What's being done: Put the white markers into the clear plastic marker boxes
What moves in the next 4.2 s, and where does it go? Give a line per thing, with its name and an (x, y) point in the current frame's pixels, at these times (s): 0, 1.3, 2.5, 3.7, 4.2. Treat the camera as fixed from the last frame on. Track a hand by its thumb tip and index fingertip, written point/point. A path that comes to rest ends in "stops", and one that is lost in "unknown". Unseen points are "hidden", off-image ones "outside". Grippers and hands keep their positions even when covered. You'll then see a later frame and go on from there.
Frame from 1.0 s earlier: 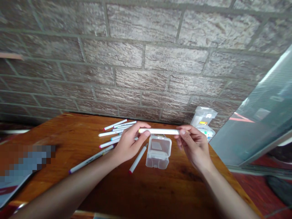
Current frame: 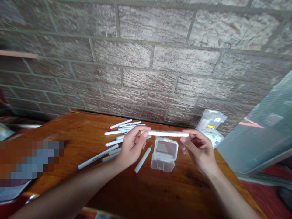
white marker with yellow ends: (166, 133) (164, 139) (165, 141) stops
left hand: (147, 134)/(150, 131) (154, 138)/(153, 135) (154, 140)/(155, 138) (152, 137)/(153, 139) (156, 141)/(156, 139)
right hand: (182, 138)/(182, 132) (175, 142)/(179, 139) (177, 141)/(177, 139) (174, 144)/(176, 140) (177, 142)/(176, 139)

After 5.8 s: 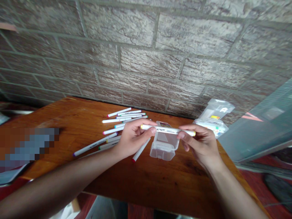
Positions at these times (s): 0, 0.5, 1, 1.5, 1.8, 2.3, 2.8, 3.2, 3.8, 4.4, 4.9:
left hand: (157, 130)/(157, 127) (157, 129)/(158, 127) (156, 127)/(158, 128) (157, 129)/(159, 126) (158, 130)/(159, 126) (154, 124)/(158, 125) (155, 125)/(157, 123) (151, 121)/(155, 120) (149, 121)/(155, 119) (154, 124)/(155, 121) (157, 129)/(156, 125)
right hand: (177, 134)/(178, 128) (179, 133)/(179, 127) (181, 131)/(180, 128) (180, 131)/(180, 126) (182, 131)/(181, 126) (183, 128)/(179, 126) (184, 127)/(182, 124) (188, 124)/(182, 123) (192, 123)/(184, 122) (186, 126)/(181, 124) (178, 134)/(180, 127)

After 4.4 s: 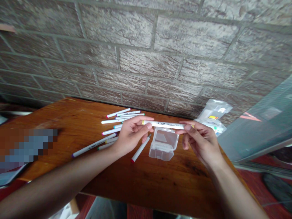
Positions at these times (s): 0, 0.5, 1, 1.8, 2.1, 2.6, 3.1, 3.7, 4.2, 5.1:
left hand: (153, 125)/(154, 121) (155, 129)/(155, 126) (156, 130)/(156, 127) (154, 127)/(156, 125) (152, 125)/(155, 124) (156, 130)/(155, 127) (152, 125)/(155, 124) (155, 128)/(154, 127) stops
right hand: (184, 126)/(179, 125) (176, 135)/(179, 128) (180, 131)/(178, 126) (180, 130)/(177, 126) (182, 129)/(177, 125) (178, 132)/(177, 128) (183, 128)/(178, 124) (181, 130)/(177, 126) stops

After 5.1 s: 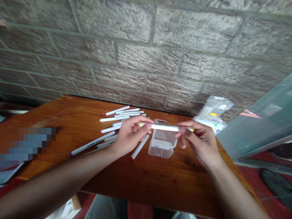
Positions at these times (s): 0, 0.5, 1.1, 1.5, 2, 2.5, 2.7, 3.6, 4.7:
left hand: (153, 124)/(153, 124) (151, 122)/(154, 122) (145, 119)/(152, 119) (145, 120)/(152, 119) (154, 125)/(154, 121) (156, 127)/(154, 124) (154, 126)/(154, 123) (153, 125)/(154, 124) (156, 127)/(153, 124)
right hand: (179, 129)/(178, 125) (183, 126)/(178, 123) (189, 123)/(180, 120) (190, 122)/(180, 121) (181, 127)/(178, 121) (177, 129)/(177, 124) stops

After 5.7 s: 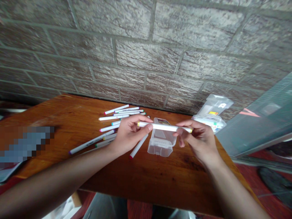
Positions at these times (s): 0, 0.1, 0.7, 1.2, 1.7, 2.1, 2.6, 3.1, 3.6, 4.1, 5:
white marker with yellow ends: (165, 127) (165, 127) (165, 127) (166, 126) (165, 123) (165, 122) (164, 121) (164, 121) (165, 122) (166, 125) (166, 127)
left hand: (155, 126)/(153, 124) (155, 126)/(153, 124) (153, 124)/(153, 123) (152, 123)/(154, 122) (146, 119)/(153, 117) (144, 118)/(152, 116) (141, 115)/(150, 115) (140, 116)/(150, 114) (149, 118)/(152, 118) (155, 126)/(154, 122) (155, 127)/(153, 124)
right hand: (177, 130)/(176, 126) (179, 129)/(177, 126) (179, 128)/(177, 124) (179, 127)/(177, 123) (183, 123)/(177, 119) (185, 123)/(178, 119) (188, 122)/(178, 118) (189, 120)/(178, 118) (182, 123)/(177, 120) (177, 128)/(176, 123) (177, 129)/(177, 123)

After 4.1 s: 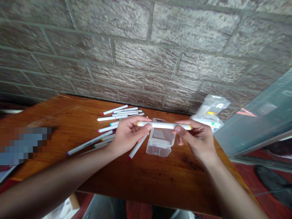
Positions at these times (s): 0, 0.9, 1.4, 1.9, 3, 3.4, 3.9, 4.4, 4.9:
left hand: (153, 127)/(152, 123) (153, 127)/(152, 125) (152, 126)/(152, 123) (152, 127)/(152, 124) (151, 125)/(152, 123) (150, 124)/(152, 122) (152, 126)/(152, 123) (152, 125)/(152, 123) (150, 121)/(151, 120)
right hand: (175, 128)/(175, 123) (175, 130)/(175, 124) (178, 129)/(176, 122) (177, 129)/(175, 124) (177, 129)/(175, 124) (178, 128)/(177, 123) (175, 130)/(176, 124) (178, 128)/(176, 122) (181, 125)/(178, 121)

